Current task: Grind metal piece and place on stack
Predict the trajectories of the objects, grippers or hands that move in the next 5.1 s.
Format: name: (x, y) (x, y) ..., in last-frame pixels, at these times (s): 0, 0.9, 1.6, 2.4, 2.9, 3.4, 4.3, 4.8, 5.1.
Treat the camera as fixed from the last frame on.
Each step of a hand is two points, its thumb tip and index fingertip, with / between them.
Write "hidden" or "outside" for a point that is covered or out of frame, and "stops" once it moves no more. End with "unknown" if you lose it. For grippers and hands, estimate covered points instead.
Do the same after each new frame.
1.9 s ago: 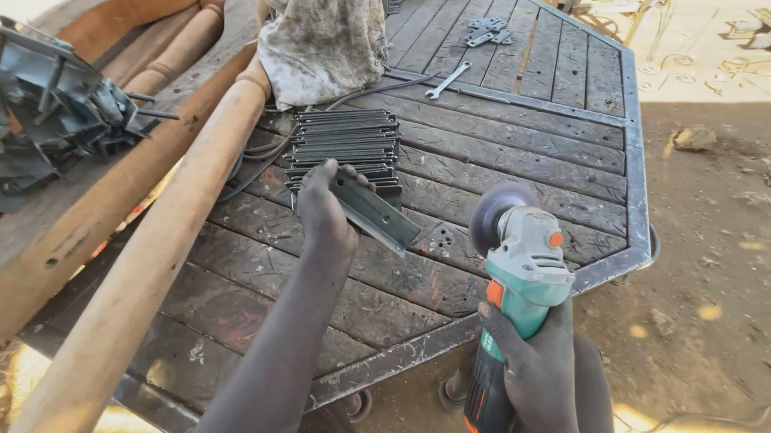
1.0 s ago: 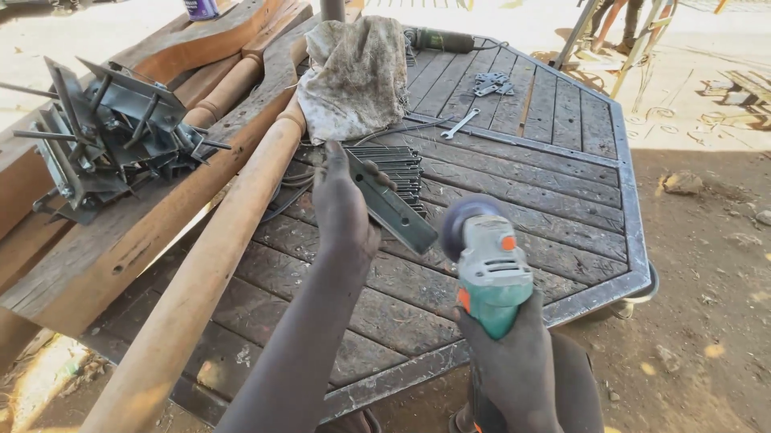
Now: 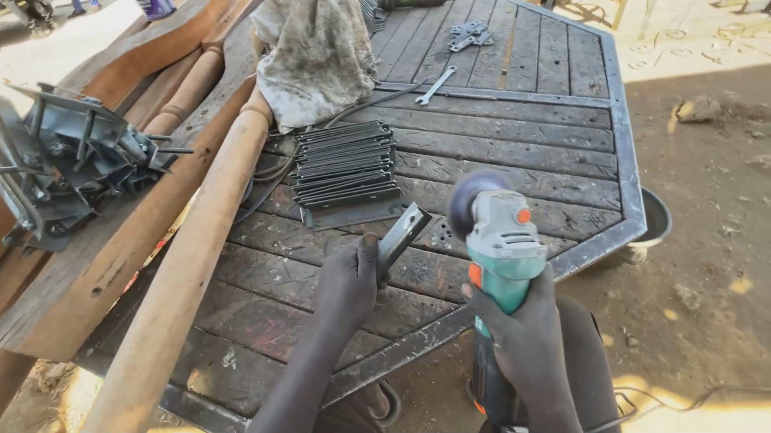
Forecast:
teal angle grinder: (501, 286) (476, 305) (470, 301) (484, 298) (485, 296) (524, 293) (468, 318) stops
steel angle bracket: (399, 241) (386, 236) (393, 240) (396, 241) (396, 240) (350, 227) (368, 242) (369, 250) (368, 253)
left hand: (373, 233)/(385, 277) (355, 218)/(358, 257) (362, 222)/(360, 264) (369, 225)/(364, 267) (366, 231)/(368, 269) (330, 227)/(358, 226) (341, 232)/(357, 263) (340, 235)/(350, 269) (341, 236)/(349, 269)
right hand: (467, 288)/(504, 261) (469, 300)/(462, 283) (460, 301)/(460, 277) (467, 305)/(469, 271) (455, 305)/(480, 275) (506, 296)/(511, 274) (444, 342)/(461, 278) (452, 343)/(468, 286) (448, 341)/(460, 293)

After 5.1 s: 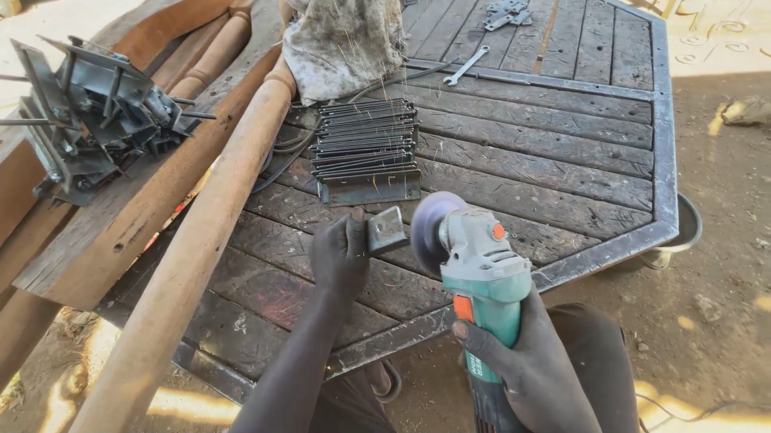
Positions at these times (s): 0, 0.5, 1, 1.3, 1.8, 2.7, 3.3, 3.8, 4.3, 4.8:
teal angle grinder: (487, 308) (485, 300) (484, 294) (485, 294) (486, 294) (487, 294) (483, 284) (486, 280) (467, 274) (480, 261)
steel angle bracket: (384, 232) (376, 224) (393, 213) (399, 216) (404, 217) (403, 223) (398, 219) (392, 235) (384, 246) (385, 244)
left hand: (358, 213)/(363, 247) (342, 206)/(363, 237) (370, 206)/(386, 243) (374, 204)/(384, 248) (377, 205)/(382, 245) (377, 206)/(381, 247) (373, 206)/(385, 239) (380, 213)/(386, 252) (383, 226)/(393, 253) (383, 226)/(397, 235)
right hand: (458, 326)/(474, 280) (456, 310)/(477, 275) (491, 292)/(457, 291) (495, 289)/(460, 299) (496, 286)/(462, 299) (481, 289)/(472, 282) (450, 294)/(491, 264) (448, 289)/(504, 273) (433, 288)/(489, 266) (443, 273)/(498, 254)

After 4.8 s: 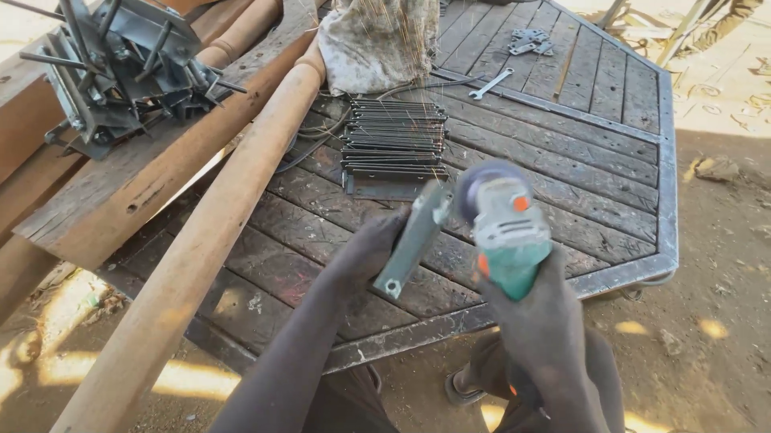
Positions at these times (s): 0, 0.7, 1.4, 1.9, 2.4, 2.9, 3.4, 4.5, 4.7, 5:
teal angle grinder: (512, 267) (489, 281) (595, 271) (669, 312) (678, 321) (673, 318) (672, 341) (616, 297) (649, 269) (691, 220)
steel angle bracket: (412, 241) (408, 237) (420, 228) (418, 220) (410, 198) (399, 192) stops
left hand: (413, 222)/(422, 234) (404, 204)/(422, 224) (431, 223)/(433, 225) (439, 253)/(417, 224) (390, 189)/(390, 195) (465, 236)/(458, 206) (602, 404)/(578, 374) (642, 402)/(585, 339) (636, 358)/(609, 332) (691, 359)/(664, 299)
right hand: (476, 274)/(528, 263) (463, 300)/(506, 271) (592, 253)/(594, 244) (698, 300)/(661, 288) (700, 306)/(670, 289) (696, 305)/(655, 289) (704, 332)/(672, 306) (585, 330)/(588, 311) (576, 314)/(625, 294) (661, 266)/(675, 239)

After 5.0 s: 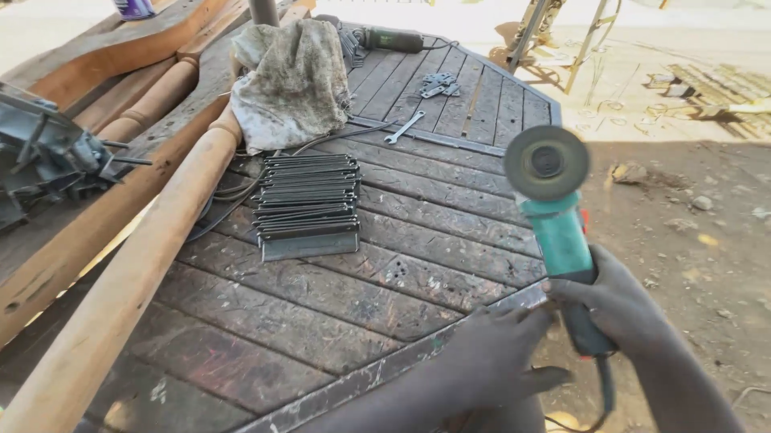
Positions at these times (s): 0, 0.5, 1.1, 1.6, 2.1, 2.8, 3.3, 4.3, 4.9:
teal angle grinder: (564, 243) (458, 216) (483, 219) (488, 223) (486, 223) (481, 219) (481, 217) (483, 223) (483, 223)
steel angle bracket: (310, 245) (310, 245) (310, 245) (310, 245) (310, 245) (310, 245) (310, 245) (310, 245) (301, 318)
stack of steel angle brackets: (307, 197) (307, 197) (307, 197) (307, 197) (307, 197) (307, 197) (307, 197) (305, 208) (305, 279)
left hand: (570, 378)/(551, 319) (483, 321)/(478, 319) (491, 332)/(488, 334) (492, 344)/(484, 344) (482, 349)/(477, 347) (491, 347)/(484, 340) (485, 344)/(488, 325) (298, 166)/(290, 163) (315, 221)/(306, 217)
right hand: (546, 288)/(557, 261) (463, 244)/(459, 230) (488, 250)/(503, 227) (492, 256)/(506, 225) (485, 257)/(504, 211) (479, 255)/(499, 216) (478, 255)/(503, 232) (283, 161)/(313, 166) (311, 238)/(340, 227)

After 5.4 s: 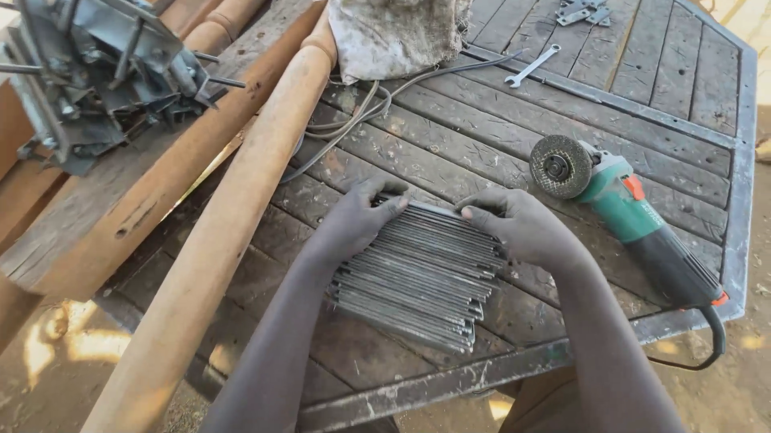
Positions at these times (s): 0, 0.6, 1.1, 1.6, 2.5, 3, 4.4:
steel angle bracket: hidden (424, 199) (421, 195) (448, 168) (348, 130) (348, 127) (348, 141)
steel angle bracket: hidden hidden hidden (439, 201) (433, 195) (426, 132) (377, 138)
left hand: (404, 200)/(411, 191) (398, 200)/(392, 173) (390, 186)/(394, 185) (383, 186)/(387, 183) (350, 131)/(351, 126) (321, 111)/(352, 110) (369, 136)/(365, 128)
right hand: (463, 215)/(454, 214) (452, 213)/(444, 208) (449, 210)/(440, 197) (475, 169)/(462, 172) (430, 187)/(435, 189) (440, 126)/(442, 123) (408, 175)/(436, 151)

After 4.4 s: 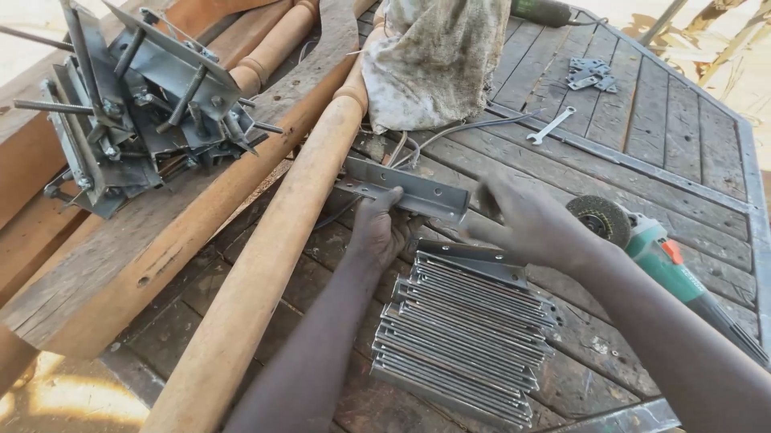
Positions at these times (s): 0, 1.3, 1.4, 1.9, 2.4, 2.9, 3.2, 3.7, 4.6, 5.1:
steel angle bracket: (472, 257) (408, 191) (414, 179) (473, 181) (384, 180) (373, 178) hidden hidden hidden hidden
steel angle bracket: hidden (478, 266) (478, 266) (478, 266) (464, 256) (428, 184) (389, 183) (395, 184) hidden hidden
steel angle bracket: hidden hidden hidden hidden hidden (482, 271) (482, 271) (481, 262) (404, 187) (398, 185)
left hand: (402, 189)/(396, 180) (413, 186)/(406, 177) (422, 184)/(420, 172) (459, 207)/(457, 183) (385, 181)/(379, 181) (338, 152)/(397, 145) (361, 149)/(397, 152) (391, 174)/(404, 172) (382, 177)/(392, 174) (383, 163)/(401, 163)
right hand: (456, 234)/(480, 210) (421, 221)/(429, 193) (437, 212)/(442, 189) (465, 219)/(471, 203) (481, 258)/(465, 250) (460, 190)/(456, 184) (405, 174)/(407, 154) (489, 270)/(497, 266) (461, 254)/(466, 253) (477, 273)/(465, 263)

